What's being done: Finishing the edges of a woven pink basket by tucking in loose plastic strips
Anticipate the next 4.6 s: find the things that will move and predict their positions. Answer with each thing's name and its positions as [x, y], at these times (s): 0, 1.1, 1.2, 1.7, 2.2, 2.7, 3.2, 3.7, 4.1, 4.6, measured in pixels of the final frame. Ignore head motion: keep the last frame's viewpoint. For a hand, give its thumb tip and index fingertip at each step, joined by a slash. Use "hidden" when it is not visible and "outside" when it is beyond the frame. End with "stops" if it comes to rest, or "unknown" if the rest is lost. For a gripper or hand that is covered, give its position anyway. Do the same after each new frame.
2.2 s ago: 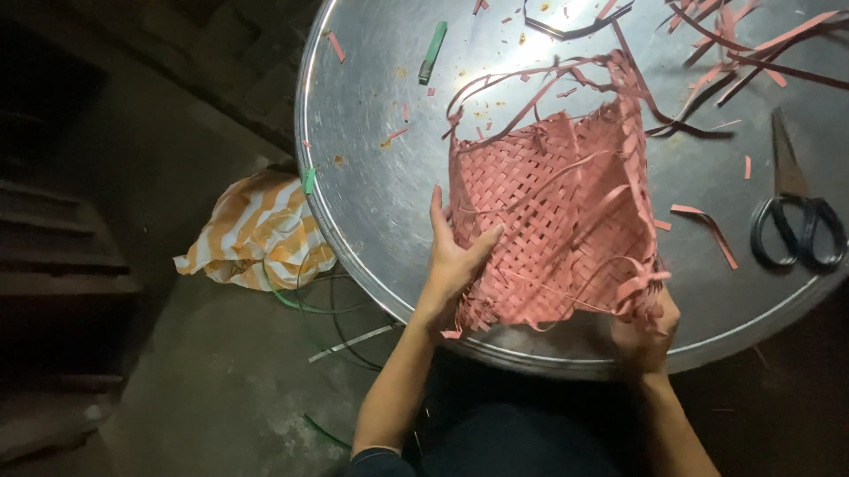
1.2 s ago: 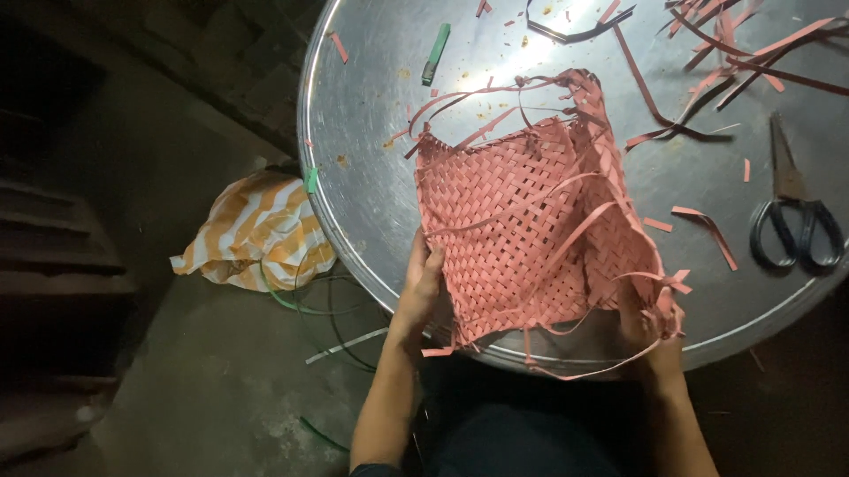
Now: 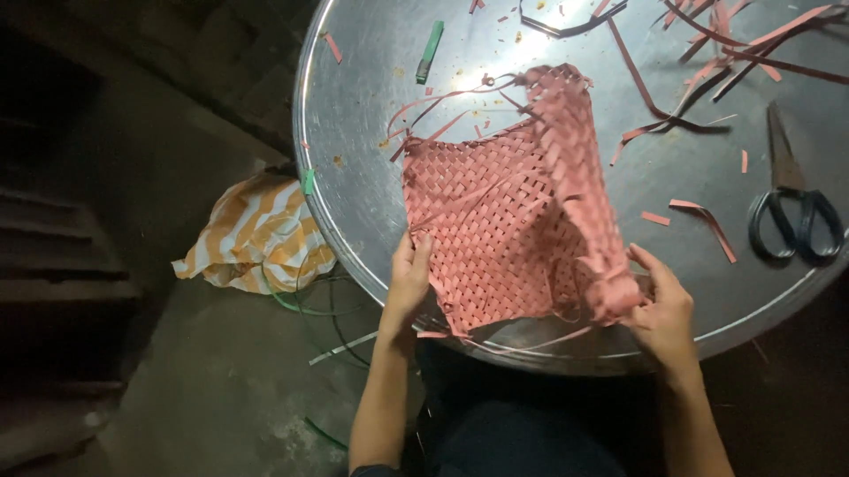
pink woven basket: [515, 212] [514, 213] [519, 198] [557, 163] [560, 167] [564, 163] [569, 162] [571, 162] [567, 165] [566, 166]
left hand: [429, 234]/[430, 214] [452, 326]/[425, 267] [467, 320]/[434, 258] [514, 291]/[470, 223] [506, 296]/[496, 263] [519, 283]/[518, 277] [536, 286]/[525, 266] [537, 294]/[521, 281] [509, 302]/[512, 288] [474, 256]/[458, 233]
right hand: [606, 301]/[631, 248] [611, 306]/[622, 262] [626, 292]/[631, 259] [655, 283]/[713, 266] [532, 303]/[538, 286] [547, 294]/[544, 283] [552, 294]/[551, 285] [554, 301]/[554, 284] [568, 339]/[570, 316] [721, 271]/[727, 259]

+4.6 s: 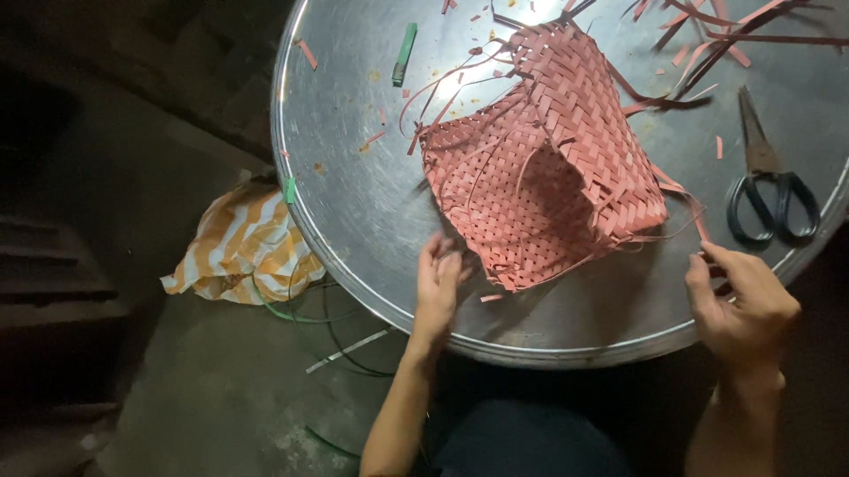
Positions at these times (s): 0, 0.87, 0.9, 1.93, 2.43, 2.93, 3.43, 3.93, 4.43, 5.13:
pink woven basket: [541, 162] [446, 184] [443, 186] [464, 187] [466, 185] [505, 179] [519, 191] [541, 184] [557, 173] [549, 177]
long pink plastic strip: hidden hidden hidden outside [716, 65] [734, 235] outside [696, 444] [640, 412] [615, 388]
left hand: [456, 257]/[440, 234] [404, 264]/[384, 232] [401, 265]/[382, 233] [433, 263]/[416, 242] [445, 268]/[432, 248] [517, 290]/[505, 288] [539, 306]/[536, 290] [568, 269]/[573, 270] [584, 259]/[593, 246] [584, 267]/[593, 255]
right hand: [697, 258]/[702, 246] [687, 255]/[693, 244] [685, 250]/[691, 238] outside outside [771, 258]/[756, 291] [677, 353]/[681, 340] [646, 345]/[646, 329] [615, 289]/[607, 288] [598, 272]/[594, 269]

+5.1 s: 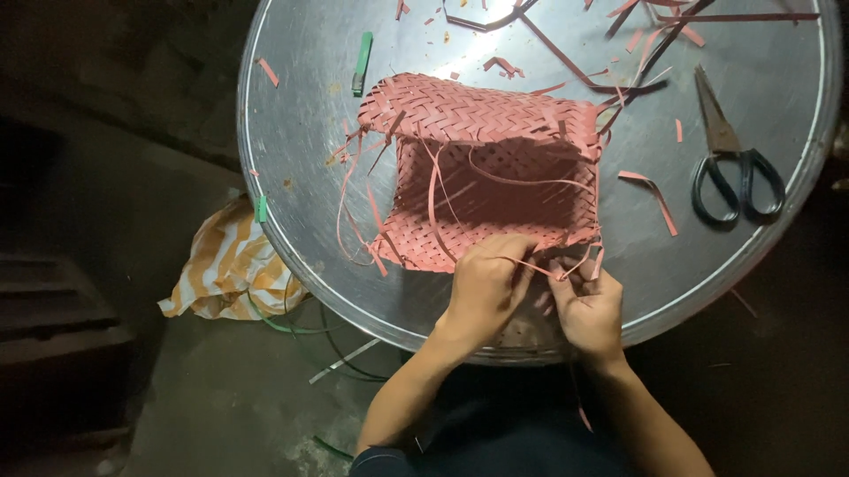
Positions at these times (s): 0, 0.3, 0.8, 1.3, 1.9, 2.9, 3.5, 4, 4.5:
long pink plastic strip: [574, 378] [576, 376] [577, 359] [585, 375] [555, 295] [560, 287] [541, 353] [553, 353] [564, 341]
left hand: [532, 261]/[539, 249] [529, 265]/[540, 248] [549, 246]/[551, 239] [546, 274]/[551, 277] [549, 285]/[549, 283] [564, 271]/[549, 247] [556, 276]/[562, 273] [563, 277]/[562, 273] [561, 279]/[569, 269]
right hand: [553, 263]/[549, 261] [549, 258]/[546, 261] [552, 264]/[547, 261] [561, 268]/[554, 283] [554, 291]/[555, 283] [561, 282]/[558, 286] [567, 284]/[563, 287] [561, 291]/[554, 295] [574, 277]/[577, 275]

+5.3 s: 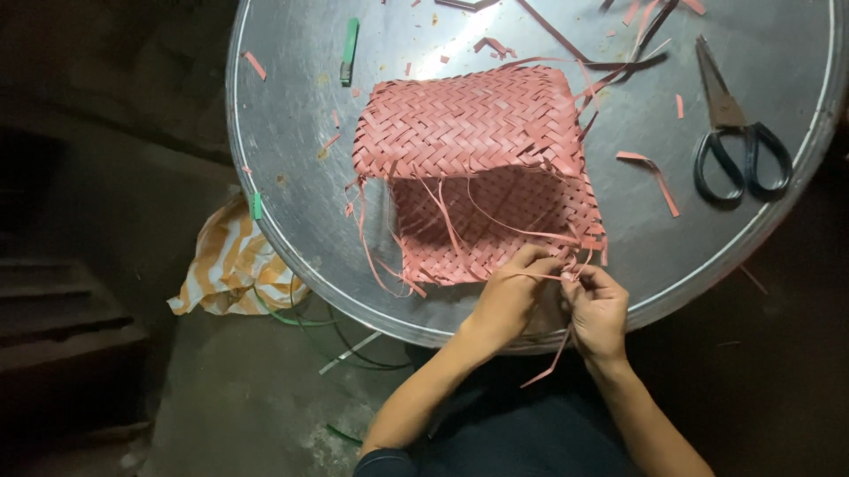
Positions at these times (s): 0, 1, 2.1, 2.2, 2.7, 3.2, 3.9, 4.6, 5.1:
pink woven basket: [478, 175] [471, 165] [468, 156] [464, 157] [461, 166] [464, 184] stops
long pink plastic strip: [565, 334] [583, 317] [623, 293] [604, 274] [567, 215] [528, 206] [521, 210] [543, 188] [551, 178]
left hand: [550, 279]/[567, 265] [531, 246]/[524, 224] [479, 145]/[482, 145] [483, 138]/[485, 142] [486, 157]/[491, 151] [504, 175]/[506, 167] [493, 204]/[503, 189] [503, 177]/[507, 166] [486, 164]/[511, 152]
right hand: [562, 273]/[563, 273] [601, 316]/[598, 285] [603, 310]/[601, 268] [589, 270]/[592, 234] [564, 212]/[561, 239] [534, 214]/[532, 212] [532, 222]/[532, 221] [559, 209]/[553, 206] [563, 198]/[562, 189]

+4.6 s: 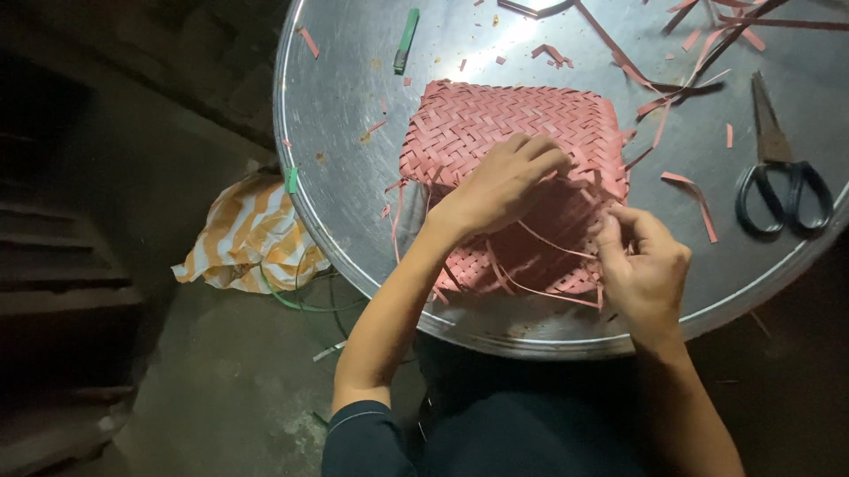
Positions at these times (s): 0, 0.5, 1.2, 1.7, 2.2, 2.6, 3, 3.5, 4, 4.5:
long pink plastic strip: [597, 196] [606, 187] [599, 208] [610, 186] [600, 176] [599, 175] [592, 177] [600, 175] [589, 179] [580, 172]
left hand: [552, 182]/[559, 171] [539, 166]/[567, 157] [564, 167]/[569, 154] [572, 161]/[583, 149] [572, 161]/[581, 150] [571, 170]/[578, 154] [571, 178]/[578, 161] [591, 158]/[589, 159] [565, 126]/[575, 132] [562, 129]/[568, 127]
right hand: [610, 218]/[604, 215] [616, 208]/[616, 199] [599, 210]/[603, 217] [610, 200]/[613, 214] [601, 186]/[595, 195] [599, 189]/[591, 211] [589, 197]/[576, 215] [598, 182]/[587, 200] [598, 201]/[594, 219] [592, 194]/[587, 200]

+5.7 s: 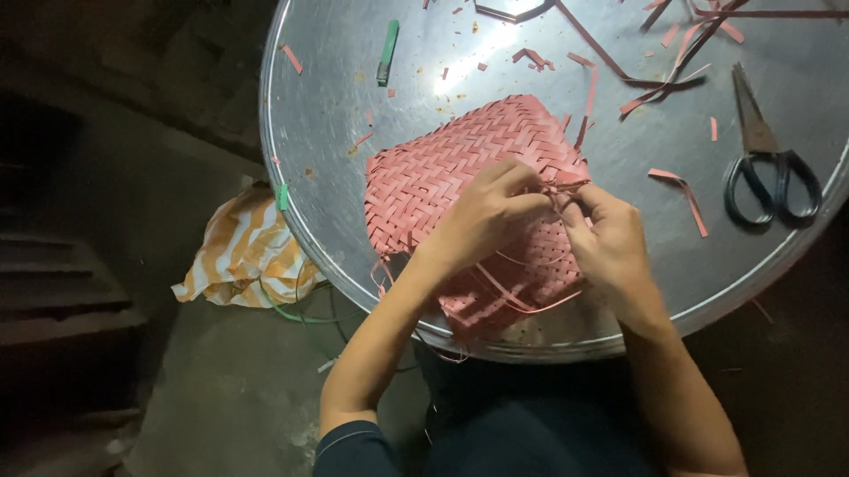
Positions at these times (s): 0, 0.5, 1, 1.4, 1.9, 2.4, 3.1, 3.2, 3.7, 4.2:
long pink plastic strip: [557, 199] [554, 197] [552, 199] [557, 197] [562, 202] [562, 203] [562, 209] [558, 210] [552, 212] [556, 224]
left hand: [541, 204]/[544, 209] [551, 199]/[543, 200] [554, 190]/[547, 202] [548, 197]/[548, 194] [554, 206]/[552, 197] [550, 219]/[555, 207] [538, 221]/[559, 203] [539, 219]/[557, 204] [542, 216]/[541, 208] [471, 170]/[467, 174]
right hand: [561, 201]/[555, 209] [563, 199]/[561, 186] [551, 212]/[546, 208] [565, 197]/[557, 199] [561, 194]/[572, 200] [553, 202]/[556, 195] [559, 215]/[560, 208] [558, 220]/[557, 211] [551, 217]/[550, 217] [564, 222]/[565, 224]

